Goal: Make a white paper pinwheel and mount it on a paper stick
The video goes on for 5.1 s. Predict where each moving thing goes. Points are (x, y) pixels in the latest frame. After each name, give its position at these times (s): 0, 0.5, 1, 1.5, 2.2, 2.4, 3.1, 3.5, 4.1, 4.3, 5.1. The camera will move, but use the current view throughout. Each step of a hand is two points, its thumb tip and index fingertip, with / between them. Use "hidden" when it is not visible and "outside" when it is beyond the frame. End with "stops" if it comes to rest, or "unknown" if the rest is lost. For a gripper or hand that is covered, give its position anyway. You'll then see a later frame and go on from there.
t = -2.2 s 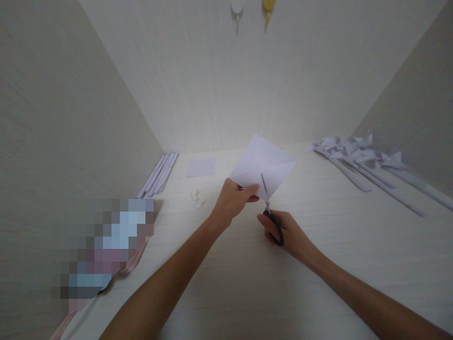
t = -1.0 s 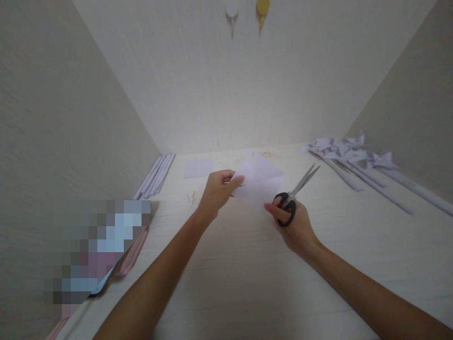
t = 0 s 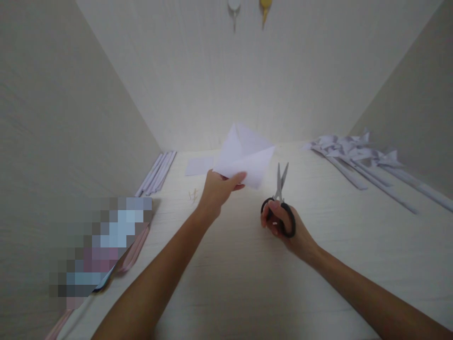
black-handled scissors: (279, 195) (265, 207) stops
right hand: (268, 201)/(265, 220) (255, 218)/(263, 236) (253, 219)/(264, 235) (253, 218)/(263, 234) (253, 219)/(264, 233) (253, 218)/(264, 234) (253, 219)/(264, 233) (252, 219)/(263, 233) (252, 219)/(264, 234) (251, 219)/(264, 233) (251, 219)/(267, 236)

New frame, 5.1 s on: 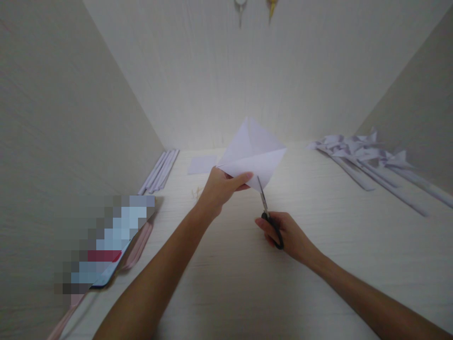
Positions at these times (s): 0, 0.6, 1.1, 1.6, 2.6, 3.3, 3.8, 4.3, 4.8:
creased white paper square: (252, 156) (251, 155) (253, 155) (261, 163) (262, 164) (262, 164) (223, 151) (256, 177) (258, 188)
black-handled scissors: (266, 209) (266, 208) (266, 209) (268, 207) (268, 207) (269, 206) (264, 207) (311, 194) (301, 195)
left hand: (256, 173)/(251, 166) (256, 173)/(251, 169) (256, 174)/(253, 169) (262, 181)/(259, 177) (263, 182)/(261, 176) (264, 183)/(260, 176) (234, 160)/(231, 155) (250, 191)/(249, 190) (244, 199)/(246, 200)
right hand: (254, 219)/(270, 237) (254, 220)/(269, 236) (254, 219)/(268, 236) (256, 216)/(266, 232) (256, 215)/(268, 234) (256, 215)/(269, 234) (253, 220)/(266, 235) (283, 195)/(289, 202) (274, 200)/(285, 203)

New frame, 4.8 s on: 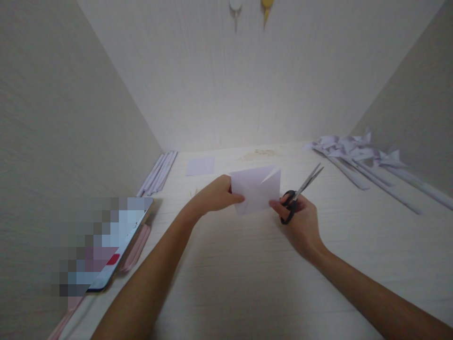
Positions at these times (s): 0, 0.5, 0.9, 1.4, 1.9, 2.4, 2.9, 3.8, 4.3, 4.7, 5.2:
creased white paper square: (256, 189) (276, 172) (274, 171) (245, 147) (248, 152) stops
black-handled scissors: (297, 195) (306, 193) (303, 194) (269, 205) (265, 208) stops
left hand: (242, 200)/(243, 201) (256, 179)/(255, 184) (270, 191)/(268, 190) (250, 169)/(246, 167) (254, 172)/(251, 175) (255, 173)/(251, 176) (254, 174)/(251, 178) (255, 174)/(252, 175) stops
right hand: (271, 201)/(282, 203) (278, 196)/(289, 201) (274, 197)/(284, 203) (259, 214)/(265, 230) (253, 218)/(264, 232) (253, 218)/(264, 233) (253, 218)/(263, 233) (252, 217)/(265, 233) (253, 217)/(266, 233) stops

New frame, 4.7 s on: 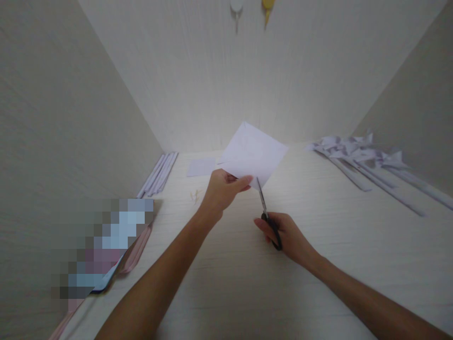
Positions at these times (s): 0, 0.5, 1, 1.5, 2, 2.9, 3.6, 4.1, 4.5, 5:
creased white paper square: (251, 155) (250, 155) (252, 156) (261, 163) (264, 165) (265, 165) (265, 166) (237, 150) (243, 174) (235, 197)
black-handled scissors: (265, 210) (266, 210) (266, 210) (267, 207) (269, 207) (269, 207) (270, 207) (269, 207) (289, 194) (273, 197)
left hand: (257, 176)/(252, 175) (255, 176)/(252, 173) (256, 176)/(253, 176) (263, 184)/(261, 186) (265, 186)/(262, 187) (268, 188)/(263, 187) (266, 189)/(264, 188) (246, 168)/(244, 166) (251, 191)/(247, 188) (245, 202)/(242, 196)
right hand: (253, 220)/(268, 237) (254, 220)/(270, 236) (254, 219)/(267, 235) (255, 217)/(266, 233) (256, 215)/(267, 231) (257, 215)/(267, 232) (257, 215)/(268, 233) (256, 217)/(264, 230) (266, 199)/(270, 206) (251, 207)/(259, 207)

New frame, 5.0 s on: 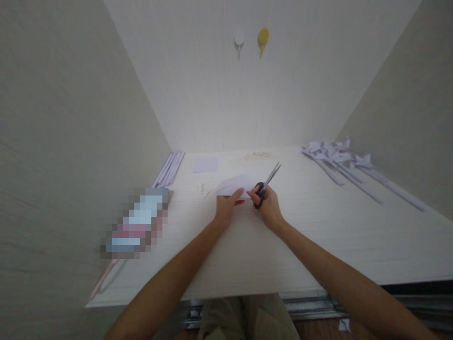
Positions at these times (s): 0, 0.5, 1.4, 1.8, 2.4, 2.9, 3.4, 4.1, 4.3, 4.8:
creased white paper square: (236, 185) (232, 184) (229, 182) (231, 182) (233, 183) (234, 183) (211, 175) stops
black-handled scissors: (265, 185) (264, 185) (264, 185) (264, 185) (264, 184) (264, 185) (251, 193) (245, 204) stops
left hand: (244, 189)/(241, 185) (244, 189)/(241, 192) (241, 188)/(238, 190) (243, 190)/(239, 189) (242, 190)/(239, 188) (243, 190)/(240, 188) (223, 180)/(223, 180) (225, 180)/(226, 183) stops
right hand: (249, 192)/(255, 194) (246, 191)/(253, 194) (245, 196)/(253, 194) (245, 194)/(253, 194) (245, 195)/(253, 195) (244, 195)/(254, 196) (244, 199)/(254, 214) (239, 212)/(255, 222) stops

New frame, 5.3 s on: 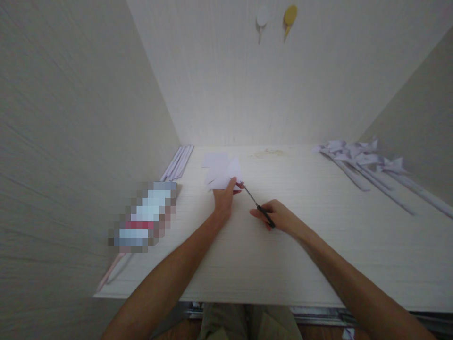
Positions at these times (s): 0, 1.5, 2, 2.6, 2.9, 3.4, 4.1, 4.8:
creased white paper square: (224, 174) (256, 179) (258, 185) (243, 174) (245, 173) (246, 173) (247, 174) (247, 178)
black-handled scissors: (256, 204) (290, 181) (299, 180) (276, 187) stops
left hand: (236, 177)/(237, 181) (244, 183)/(245, 185) (260, 202)/(259, 191) (254, 187)/(251, 178) (255, 188)/(251, 179) stops
right hand: (250, 211)/(267, 226) (268, 189)/(275, 188) (276, 184)/(283, 183) (255, 199)/(261, 196) (254, 200)/(263, 196) (258, 193)/(265, 194) stops

